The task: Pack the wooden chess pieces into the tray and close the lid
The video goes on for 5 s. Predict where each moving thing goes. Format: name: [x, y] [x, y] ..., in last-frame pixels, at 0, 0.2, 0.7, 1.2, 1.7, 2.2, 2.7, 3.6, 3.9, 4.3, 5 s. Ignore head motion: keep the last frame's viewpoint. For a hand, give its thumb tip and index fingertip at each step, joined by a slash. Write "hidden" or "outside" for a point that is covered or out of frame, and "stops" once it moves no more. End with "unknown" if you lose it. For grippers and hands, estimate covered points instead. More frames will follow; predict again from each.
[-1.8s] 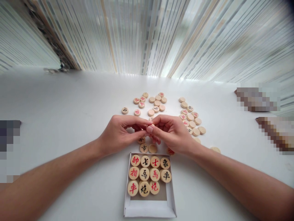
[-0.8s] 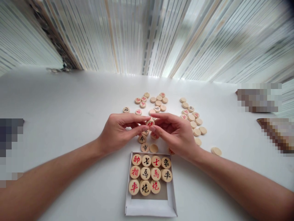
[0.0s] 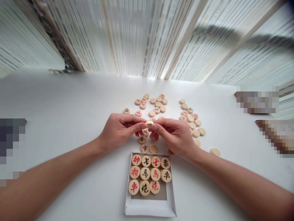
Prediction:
left hand: [150, 126]/[150, 123] [149, 129]/[151, 118] [150, 132]/[152, 121] [148, 128]/[153, 124] [146, 128]/[154, 125] [146, 128]/[153, 126] [146, 129]/[152, 126] [150, 135]/[153, 128] [149, 131]/[150, 123] [148, 129]/[150, 122] [149, 131]/[153, 128]
right hand: [150, 127]/[146, 127] [152, 123]/[149, 133] [145, 135]/[149, 134] [147, 131]/[145, 129] [150, 128]/[143, 130] [153, 128]/[143, 129] [153, 126]/[146, 129] [150, 128]/[153, 130] [148, 133]/[147, 125] [147, 136]/[151, 123] [150, 132]/[149, 126]

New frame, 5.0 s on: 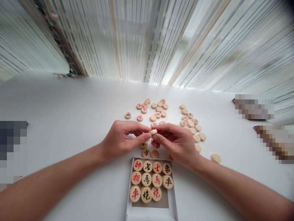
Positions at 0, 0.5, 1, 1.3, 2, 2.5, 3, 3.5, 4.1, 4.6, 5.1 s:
round wooden chess piece with red character: [153, 132] [150, 135] [151, 137] [163, 139] [167, 201] [160, 196] stops
left hand: [151, 136]/[155, 133] [149, 133]/[150, 137] [150, 136]/[150, 139] [148, 132]/[149, 138] [147, 133]/[150, 137] [148, 134]/[150, 137] [148, 134]/[150, 138] [142, 122]/[143, 125] [144, 117]/[130, 130] [143, 122]/[135, 132] [143, 124]/[140, 129]
right hand: [152, 136]/[151, 131] [151, 142]/[146, 132] [153, 140]/[150, 139] [165, 146]/[162, 145] [169, 210]/[168, 205] [161, 208]/[162, 203] [160, 210]/[161, 203] [159, 126]/[160, 129] [163, 120]/[167, 128] [167, 118]/[166, 130] [167, 119]/[162, 128]

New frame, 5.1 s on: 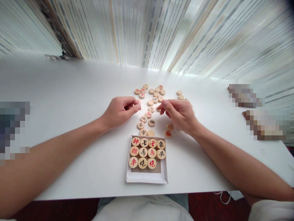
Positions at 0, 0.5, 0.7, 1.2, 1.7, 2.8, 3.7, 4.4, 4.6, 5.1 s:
round wooden chess piece with black character: [141, 125] [141, 125] [141, 125] [141, 125] [141, 125] [141, 125] hidden [148, 114] [150, 109] [151, 108]
left hand: [140, 107]/[137, 112] [140, 107]/[138, 111] [140, 107]/[138, 111] [136, 98]/[137, 94] [129, 75]/[130, 75] [148, 116]/[144, 118] [143, 129]/[141, 125] [152, 117]/[148, 116] [154, 113]/[153, 108] [154, 114]/[151, 111]
right hand: [162, 101]/[157, 111] [160, 102]/[157, 112] [160, 102]/[157, 112] [166, 92]/[159, 106] [165, 93]/[160, 102] [161, 100]/[159, 108] [160, 100]/[160, 109] [160, 103]/[162, 113] [153, 104]/[153, 113] [150, 110]/[149, 110]

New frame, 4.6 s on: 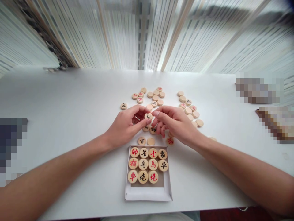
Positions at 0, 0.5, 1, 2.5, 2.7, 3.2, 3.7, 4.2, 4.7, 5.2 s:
left hand: [153, 121]/[152, 116] [154, 123]/[150, 119] [154, 122]/[153, 120] [154, 127]/[155, 119] [152, 126]/[155, 117] [150, 121]/[151, 115] [149, 121]/[151, 113] [149, 120]/[152, 112] [151, 124]/[152, 112] [149, 123]/[152, 117]
right hand: [151, 112]/[153, 121] [148, 120]/[148, 118] [148, 121]/[149, 123] [147, 125]/[150, 124] [147, 124]/[149, 123] [148, 123]/[146, 117] [152, 123]/[150, 113] [150, 122]/[148, 114] [150, 121]/[149, 113] [149, 122]/[147, 116]

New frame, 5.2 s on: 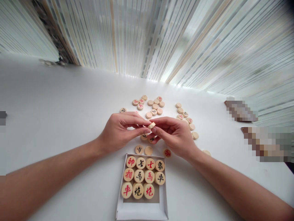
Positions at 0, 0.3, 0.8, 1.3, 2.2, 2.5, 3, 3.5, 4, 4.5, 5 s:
round wooden chess piece with black character: [152, 126] [153, 128] [151, 124] [153, 125] [152, 126] [151, 126] [150, 125] [151, 125] [149, 124] [151, 126] [150, 134]
left hand: [150, 131]/[153, 125] [150, 131]/[155, 128] [150, 129]/[154, 120] [151, 131]/[154, 123] [150, 132]/[155, 122] [150, 129]/[154, 123] [150, 128]/[152, 120] [150, 129]/[153, 121] [151, 127]/[153, 118] [151, 129]/[152, 131] [148, 133]/[147, 139]
right hand: [150, 130]/[148, 123] [151, 131]/[148, 125] [151, 131]/[149, 122] [149, 131]/[151, 127] [149, 132]/[152, 129] [150, 131]/[149, 130] [151, 131]/[150, 120] [152, 125]/[150, 123] [151, 130]/[149, 119] [151, 132]/[148, 124] [150, 141]/[146, 134]

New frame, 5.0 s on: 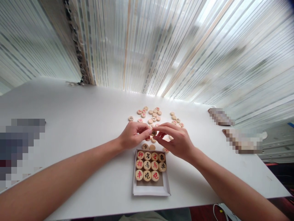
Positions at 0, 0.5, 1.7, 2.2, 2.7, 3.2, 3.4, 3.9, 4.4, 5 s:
round wooden chess piece with black character: [154, 133] [154, 139] [164, 181] [164, 178] stops
left hand: [153, 132]/[152, 137] [152, 137]/[149, 142] [152, 134]/[155, 137] [153, 134]/[155, 137] [152, 134]/[155, 136] [131, 108]/[134, 114] [131, 108]/[133, 115] [130, 107]/[133, 113] [138, 115]/[139, 120] [138, 114]/[139, 120]
right hand: [155, 137]/[152, 132] [155, 141]/[152, 138] [166, 188]/[166, 185] [165, 183]/[166, 188] [171, 178]/[169, 182] [160, 112]/[158, 116] [165, 110]/[163, 113] [171, 109]/[169, 113] [169, 121]/[170, 123] [169, 133]/[171, 134]

